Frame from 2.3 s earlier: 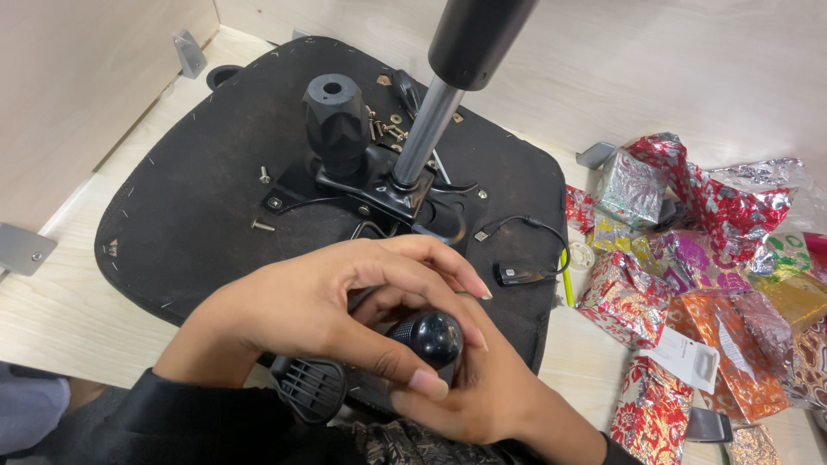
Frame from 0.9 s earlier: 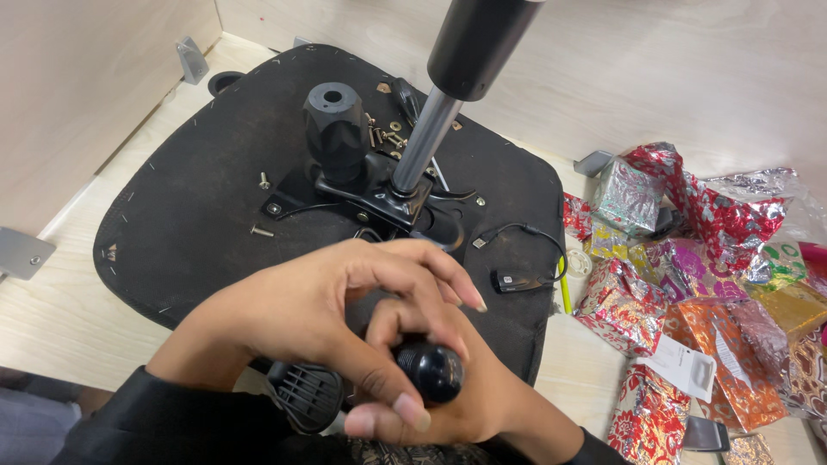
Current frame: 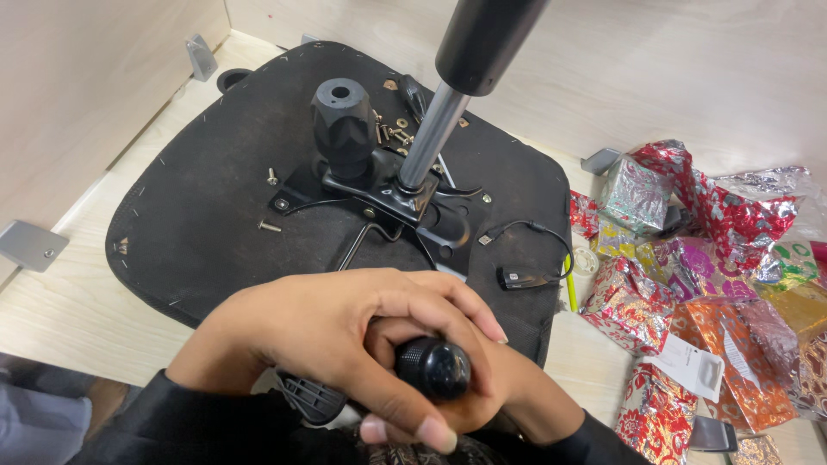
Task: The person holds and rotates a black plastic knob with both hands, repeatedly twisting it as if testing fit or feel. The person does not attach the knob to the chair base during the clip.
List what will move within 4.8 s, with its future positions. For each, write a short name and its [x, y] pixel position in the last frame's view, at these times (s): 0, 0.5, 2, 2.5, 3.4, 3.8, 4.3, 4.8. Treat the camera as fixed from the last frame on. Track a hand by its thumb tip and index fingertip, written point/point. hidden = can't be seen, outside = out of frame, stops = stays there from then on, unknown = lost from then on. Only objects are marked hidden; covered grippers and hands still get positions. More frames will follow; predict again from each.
black round-ended knob handle: [437, 368] [436, 312] [438, 356] [420, 326] [414, 318] [427, 359] [425, 343] [429, 315]
left hand: [442, 449]/[490, 401] [441, 375]/[477, 303] [419, 429]/[464, 370] [408, 395]/[459, 325] [407, 375]/[413, 315] [396, 415]/[416, 349] [395, 399]/[456, 349] [431, 375]/[425, 310]
right hand: [379, 436]/[394, 390] [373, 351]/[390, 324] [351, 419]/[383, 367] [353, 377]/[384, 344] [355, 365]/[372, 331] [346, 422]/[372, 390] [348, 411]/[379, 375] [353, 373]/[384, 331]

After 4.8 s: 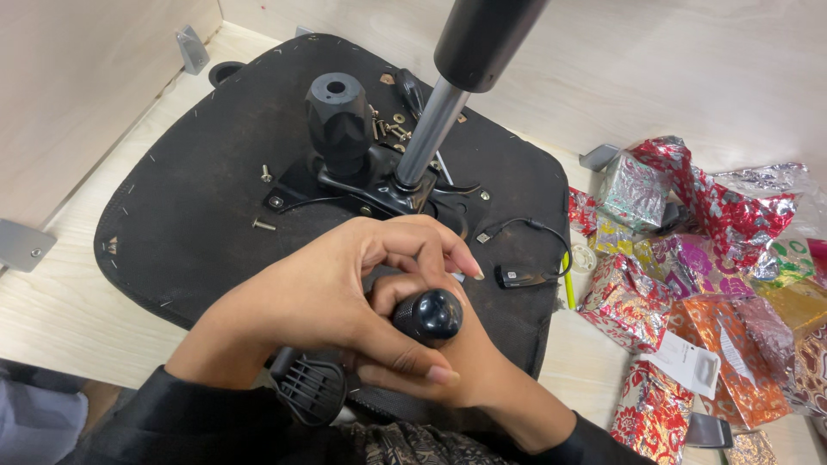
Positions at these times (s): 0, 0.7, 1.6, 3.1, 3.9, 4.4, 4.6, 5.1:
black round-ended knob handle: [430, 315] [438, 330] [417, 369] [411, 318] [417, 361] [402, 306] [416, 271] [414, 301]
left hand: [433, 376]/[427, 310] [420, 384]/[426, 332] [382, 440]/[440, 390] [402, 379]/[392, 310] [373, 409]/[406, 348] [396, 360]/[440, 305] [424, 325]/[439, 262] [400, 356]/[444, 311]
right hand: [353, 373]/[384, 331] [358, 385]/[400, 357] [371, 425]/[376, 385] [326, 369]/[374, 349] [370, 440]/[404, 407] [339, 369]/[346, 320] [351, 317]/[380, 293] [359, 384]/[370, 366]

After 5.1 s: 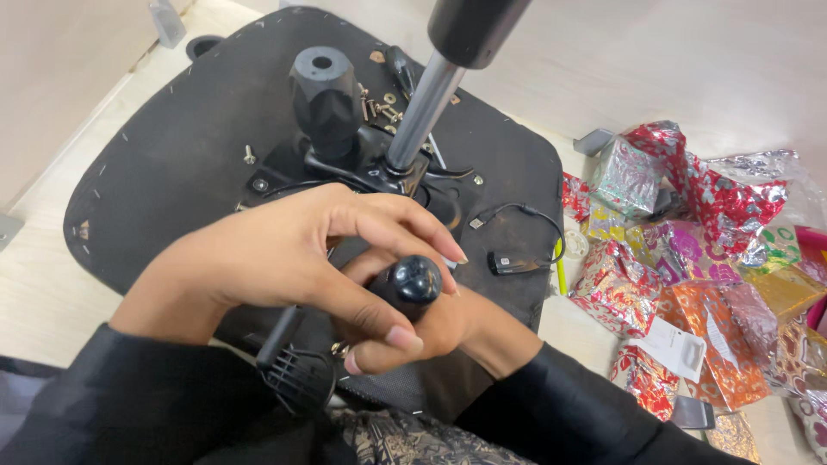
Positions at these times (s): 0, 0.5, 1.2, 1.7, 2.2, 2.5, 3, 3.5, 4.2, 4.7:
black round-ended knob handle: [410, 284] [391, 267] [356, 289] [361, 264] [393, 323] [392, 289] [399, 282] [390, 374] [385, 296] [393, 341]
left hand: [397, 342]/[442, 294] [418, 324]/[426, 291] [349, 349]/[432, 285] [362, 325]/[406, 273] [369, 367]/[426, 318] [372, 337]/[425, 289] [397, 344]/[431, 283] [354, 434]/[429, 372] [360, 356]/[394, 286] [347, 383]/[419, 334]
right hand: [352, 370]/[364, 351] [337, 303]/[362, 277] [315, 369]/[294, 316] [309, 317]/[320, 281] [342, 409]/[363, 373] [328, 374]/[342, 334] [315, 331]/[359, 317] [344, 451]/[357, 412] [286, 340]/[336, 330] [352, 434]/[382, 392]

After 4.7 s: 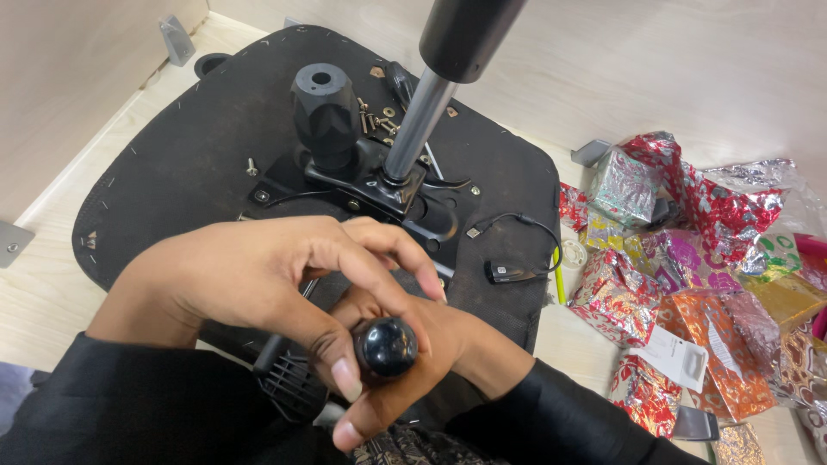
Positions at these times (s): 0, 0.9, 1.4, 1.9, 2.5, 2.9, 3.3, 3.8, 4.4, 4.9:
black round-ended knob handle: [386, 347] [382, 341] [361, 279] [383, 280] [351, 289] [390, 323] [377, 228] [385, 299] [374, 248] [390, 310]
left hand: [339, 386]/[410, 340] [348, 403]/[410, 351] [358, 341]/[384, 286] [405, 312]/[447, 258] [421, 340]/[398, 323] [487, 399]/[392, 360] [448, 159]/[419, 226] [449, 384]/[388, 386] [427, 178]/[411, 233] [442, 392]/[395, 431]
right hand: [345, 439]/[376, 398] [336, 422]/[351, 385] [315, 340]/[319, 299] [328, 355]/[332, 333] [319, 357]/[330, 309] [355, 332]/[342, 326] [333, 343]/[341, 293] [434, 375]/[397, 371] [323, 345]/[327, 309] [328, 390]/[311, 396]

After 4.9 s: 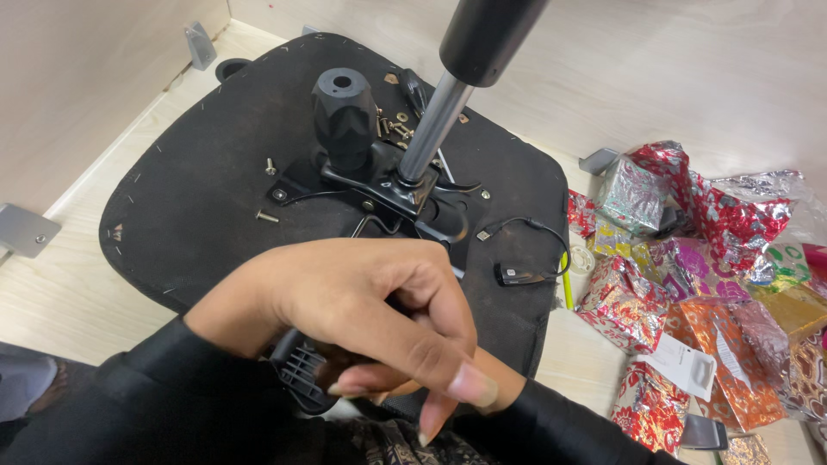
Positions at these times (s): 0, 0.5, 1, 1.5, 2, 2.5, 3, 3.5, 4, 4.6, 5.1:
black round-ended knob handle: [401, 307] [352, 249] [388, 347] [403, 334] [418, 322] [418, 290] [418, 260] [440, 275] [461, 288] [439, 264] [418, 241]
left hand: [456, 382]/[411, 421] [409, 196]/[414, 265] [450, 434]/[389, 456] [486, 279]/[451, 359] [479, 367]/[441, 402] [472, 386]/[404, 429] [480, 251]/[446, 315] [496, 308]/[434, 374] [526, 274]/[500, 315] [533, 295]/[483, 361] [471, 197]/[470, 251]
right hand: [339, 388]/[321, 394] [348, 336]/[338, 319] [357, 389]/[339, 385] [372, 303]/[352, 305] [325, 372]/[323, 318] [350, 345]/[331, 309] [332, 351]/[331, 313] [348, 372]/[340, 351] [366, 344]/[366, 332] [380, 335]/[380, 336] [370, 316]/[368, 329]

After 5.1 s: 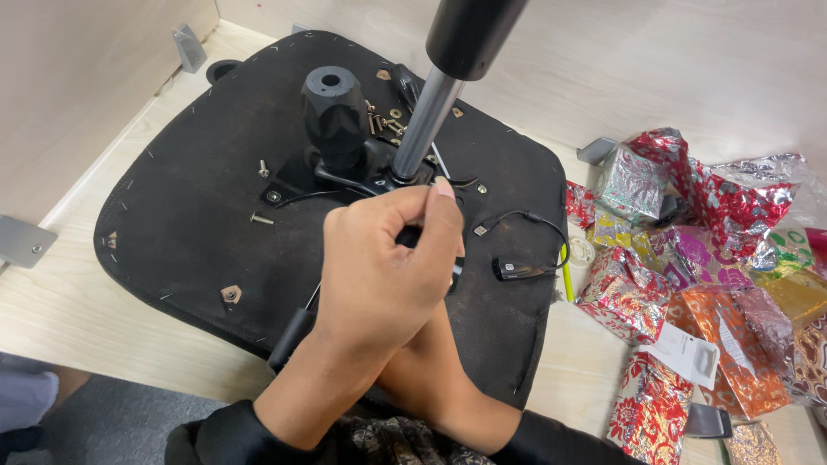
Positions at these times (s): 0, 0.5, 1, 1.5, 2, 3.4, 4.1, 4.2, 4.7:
black round-ended knob handle: [408, 238] [400, 356] [439, 233] [434, 316] [412, 234] [420, 280] [421, 297] [424, 294] [446, 301]
left hand: [458, 192]/[459, 247] [529, 394]/[459, 418] [493, 184]/[469, 232] [507, 387]/[450, 396] [457, 224]/[455, 194] [429, 331]/[416, 279] [448, 345]/[491, 261] [437, 354]/[465, 279] [482, 363]/[484, 296]
right hand: [363, 314]/[361, 326] [480, 364]/[455, 387] [376, 312]/[376, 290] [358, 355]/[342, 328] [373, 300]/[374, 261] [383, 339]/[371, 290] [391, 357]/[375, 308] [401, 345]/[383, 284] [393, 359]/[397, 303]

